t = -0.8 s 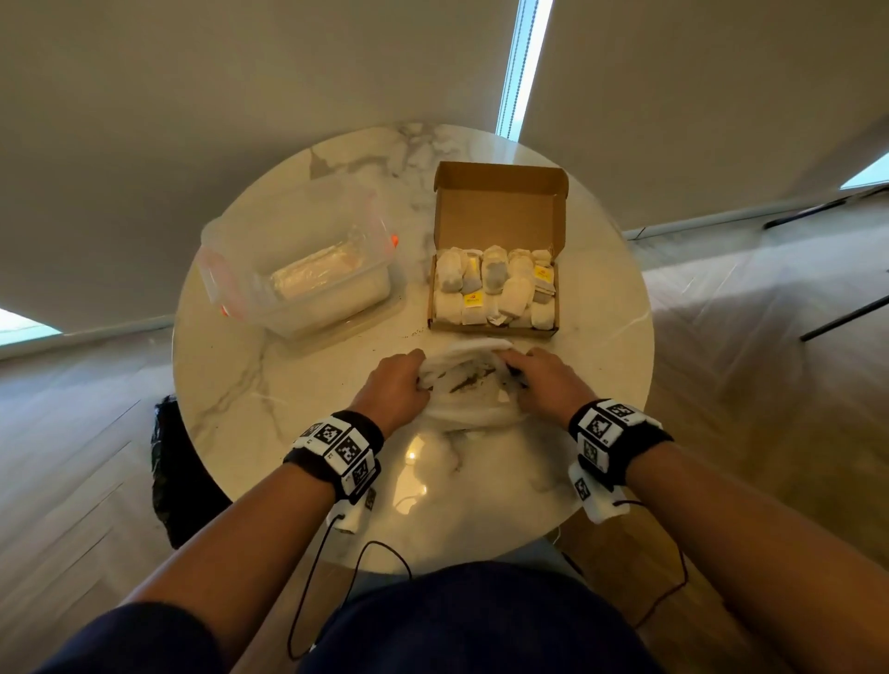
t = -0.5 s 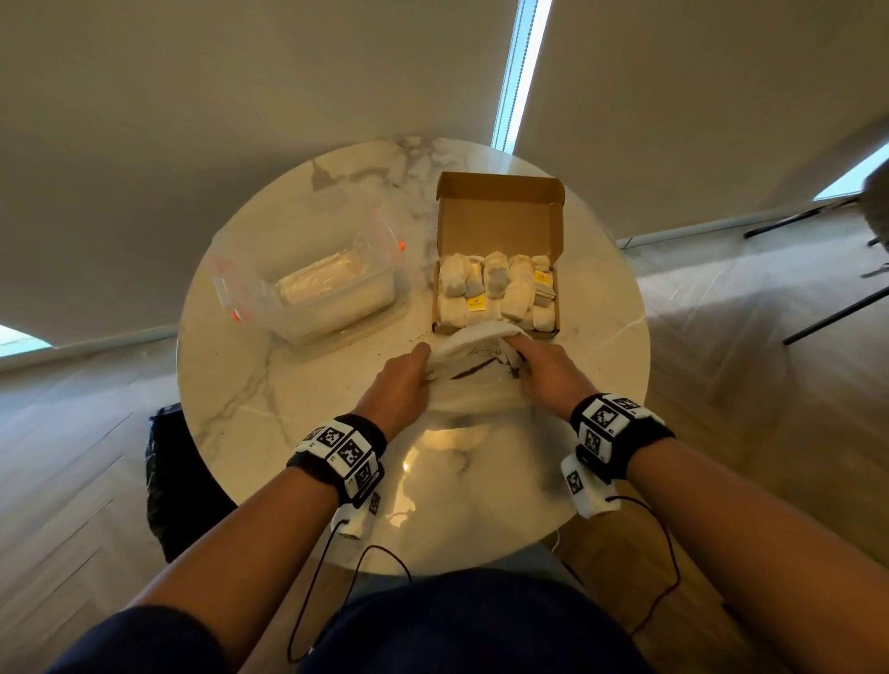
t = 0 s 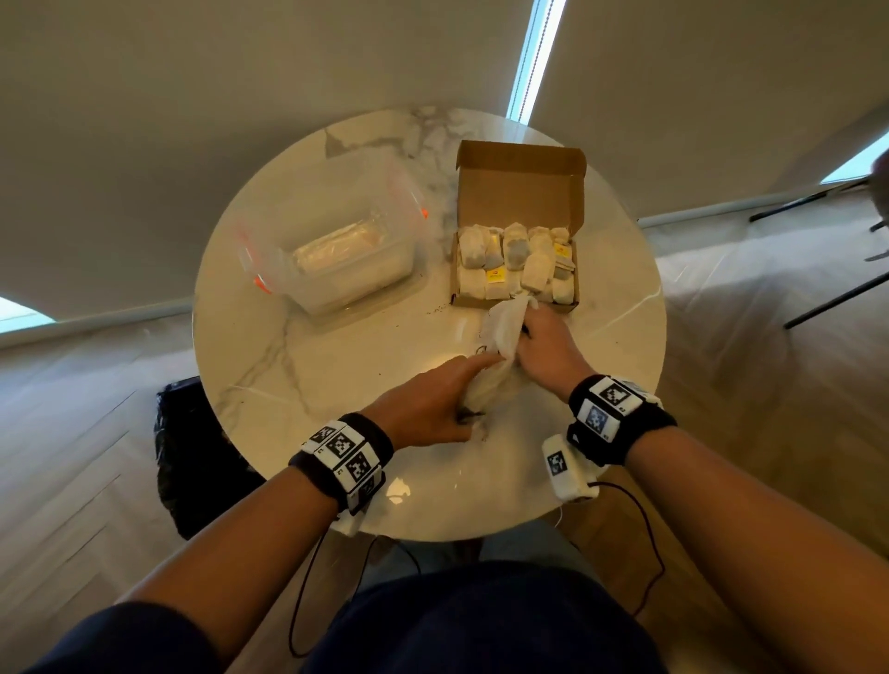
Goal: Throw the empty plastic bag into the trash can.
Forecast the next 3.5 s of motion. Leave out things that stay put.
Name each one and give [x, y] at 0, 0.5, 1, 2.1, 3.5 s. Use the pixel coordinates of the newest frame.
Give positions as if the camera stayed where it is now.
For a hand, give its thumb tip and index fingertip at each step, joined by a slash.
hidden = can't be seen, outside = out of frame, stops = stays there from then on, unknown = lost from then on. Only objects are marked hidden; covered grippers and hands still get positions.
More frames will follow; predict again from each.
translucent white plastic bag: [497, 350] [474, 334] [508, 344] [118, 520] [197, 461]
left hand: [477, 428]/[497, 357] [455, 316]/[448, 287] [495, 375]/[498, 352] [104, 528]/[86, 527] [160, 545]/[166, 539]
right hand: [512, 328]/[500, 320] [507, 395]/[498, 387] [522, 362]/[527, 340] [103, 525]/[104, 493] [198, 462]/[201, 445]

